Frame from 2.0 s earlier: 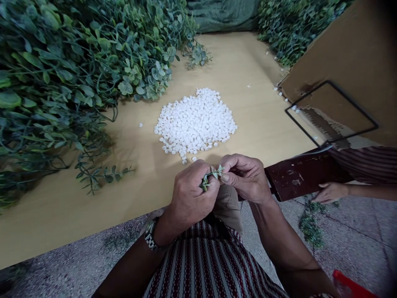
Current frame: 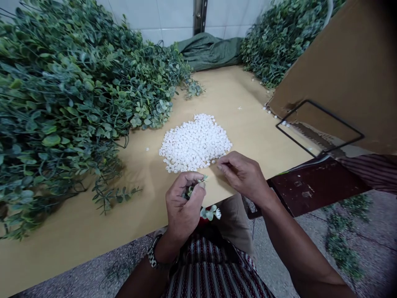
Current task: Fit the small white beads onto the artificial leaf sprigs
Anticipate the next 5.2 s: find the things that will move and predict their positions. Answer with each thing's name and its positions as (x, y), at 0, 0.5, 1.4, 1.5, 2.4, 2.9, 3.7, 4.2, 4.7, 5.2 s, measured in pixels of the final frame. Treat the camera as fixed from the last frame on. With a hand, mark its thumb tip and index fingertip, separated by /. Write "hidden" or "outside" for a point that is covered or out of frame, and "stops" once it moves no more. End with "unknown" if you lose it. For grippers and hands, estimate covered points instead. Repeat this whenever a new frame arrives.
green artificial leaf sprig: (202, 199) (200, 201) (201, 204) (202, 203) (205, 209) (207, 210) (208, 210) (214, 204) (219, 213) (202, 208)
small white bead: (218, 214) (216, 216) (215, 224) (216, 225) (218, 231) (222, 231) (223, 231) (233, 235) (241, 236) (217, 216)
small white bead: hidden hidden (223, 180) (221, 184) (218, 186) (216, 185) (214, 186) (224, 181) (221, 193) (219, 206)
left hand: (201, 185)/(204, 184) (202, 188)/(202, 190) (206, 189)/(208, 193) (207, 189)/(209, 193) (210, 193)/(211, 201) (207, 192)/(212, 200) (207, 191)/(211, 201) (217, 202)/(215, 179) (220, 201)/(224, 204) (203, 183)/(203, 196)
right hand: (221, 166)/(216, 167) (221, 165)/(217, 171) (220, 181)/(225, 180) (219, 185)/(224, 184) (216, 189)/(222, 189) (214, 188)/(217, 189) (212, 190)/(214, 192) (232, 189)/(229, 185) (226, 198)/(223, 206) (214, 167)/(210, 170)

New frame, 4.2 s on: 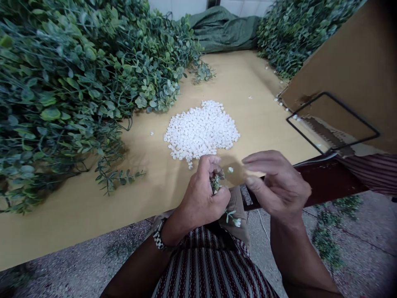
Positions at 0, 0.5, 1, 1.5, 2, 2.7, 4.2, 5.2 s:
green artificial leaf sprig: (220, 192) (225, 200) (208, 195) (213, 198) (215, 196) (215, 197) (220, 197) (222, 200)
small white bead: (238, 222) (246, 223) (222, 203) (233, 206) (236, 204) (236, 207) (242, 210) (243, 213)
small white bead: (231, 170) (228, 181) (225, 193) hidden hidden hidden hidden hidden
small white bead: hidden hidden hidden hidden (225, 158) hidden (219, 172) (218, 174)
left hand: (222, 190)/(222, 167) (226, 189)/(230, 192) (210, 170)/(209, 183) (209, 173)/(210, 183) (210, 174)/(211, 182) (208, 177)/(212, 183) (212, 177)/(219, 186) (213, 177)/(220, 187)
right hand: (241, 177)/(239, 172) (233, 186)/(230, 194) (221, 155)/(216, 158) (226, 155)/(225, 162) (235, 155)/(228, 156) (231, 156)/(226, 160) (222, 174)/(222, 175) (219, 177)/(218, 179)

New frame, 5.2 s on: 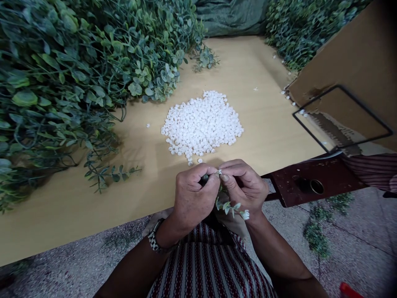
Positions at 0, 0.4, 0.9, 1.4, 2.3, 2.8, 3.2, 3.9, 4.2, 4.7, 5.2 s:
green artificial leaf sprig: (223, 199) (224, 199) (237, 203) (247, 215) (255, 211) hidden hidden hidden hidden hidden hidden
green artificial leaf sprig: (111, 174) (111, 174) (111, 174) (111, 174) (111, 174) (111, 174) (111, 174) (148, 178) (151, 182) (169, 163) (207, 177)
small white bead: (246, 214) (246, 214) (265, 212) (271, 228) (281, 227) hidden hidden hidden hidden hidden hidden
small white bead: (220, 171) (222, 172) (233, 189) (245, 198) (251, 199) hidden hidden hidden hidden hidden hidden
left hand: (214, 175)/(221, 186) (215, 174)/(221, 183) (227, 188)/(233, 194) (238, 197)/(248, 206) (242, 198)/(253, 206) unknown
right hand: (221, 174)/(220, 177) (225, 177)/(222, 176) (247, 180)/(241, 182) (242, 200)/(244, 196) (258, 202)/(254, 204) (203, 190)/(194, 183) (125, 177)/(121, 179) (183, 201)/(167, 206) (176, 221)/(164, 220) (183, 196)/(177, 171) (220, 182)/(212, 174)

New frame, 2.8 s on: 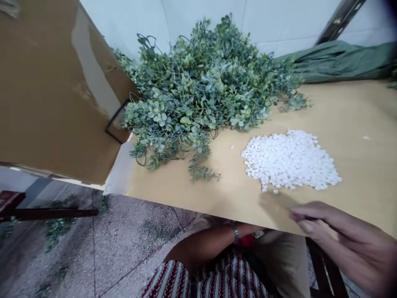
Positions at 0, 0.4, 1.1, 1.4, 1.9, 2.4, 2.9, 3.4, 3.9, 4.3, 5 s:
green artificial leaf sprig: (203, 173) (203, 173) (244, 181) (244, 185) (262, 176) (297, 203) (295, 212) (286, 205) (258, 192) (259, 185) (281, 200)
right hand: (283, 216)/(275, 204) (210, 174)/(206, 175) (275, 211)/(257, 209) (268, 223)/(252, 218) (274, 207)/(270, 185) (320, 213)/(307, 202) (305, 221)/(295, 229) (297, 218)/(300, 243) (278, 214)/(269, 201) (299, 184)/(291, 190) (306, 206)/(308, 211)

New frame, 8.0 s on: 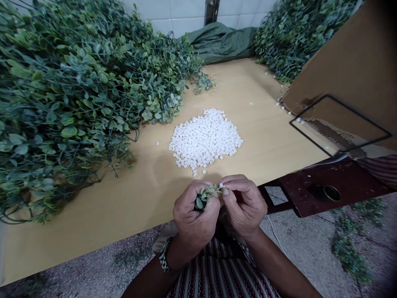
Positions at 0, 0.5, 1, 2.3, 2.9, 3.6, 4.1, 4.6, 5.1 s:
green artificial leaf sprig: (205, 195) (206, 196) (205, 195) (203, 190) (208, 187) (212, 191) (182, 188) (185, 188) (187, 189)
small white bead: (221, 185) (222, 188) (220, 187) (220, 189) (222, 185) (211, 188) (202, 190) (204, 191) (206, 192)
left hand: (209, 194)/(216, 194) (210, 195)/(217, 197) (211, 192)/(216, 195) (218, 189)/(214, 190) (221, 188)/(215, 189) (219, 194)/(220, 198) (191, 184)/(189, 190) (192, 185)/(192, 190) (194, 185)/(194, 191)
right hand: (223, 188)/(222, 190) (224, 192)/(222, 193) (221, 192)/(220, 191) (223, 192)/(221, 190) (227, 192)/(224, 189) (227, 190)/(228, 199) (208, 174)/(204, 176) (222, 175)/(219, 181) (226, 171)/(229, 178)

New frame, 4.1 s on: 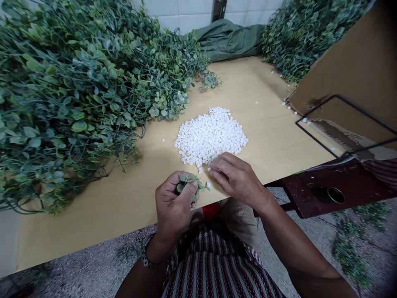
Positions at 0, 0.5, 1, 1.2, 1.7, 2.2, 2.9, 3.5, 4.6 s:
green artificial leaf sprig: (189, 184) (191, 184) (193, 185) (194, 185) (193, 186) (202, 186) (223, 184) stops
small white bead: (208, 186) (210, 188) (212, 189) (212, 189) (211, 189) (221, 189) (243, 190) (243, 191) (239, 190)
small white bead: hidden hidden hidden hidden (232, 167) (232, 168) (238, 178) (238, 177) (232, 176)
left hand: (197, 180)/(195, 186) (198, 181)/(198, 186) (200, 182)/(200, 187) (200, 182)/(200, 187) (200, 181)/(200, 186) (208, 182)/(208, 187) (228, 181)/(231, 189) (226, 181)/(230, 188) (225, 179)/(229, 187)
right hand: (214, 171)/(209, 173) (227, 172)/(224, 178) (231, 169)/(234, 176) (232, 168)/(236, 174) (239, 164)/(236, 167) (234, 168)/(234, 173) (240, 178)/(240, 180) (240, 176)/(241, 180) (235, 179)/(233, 183)

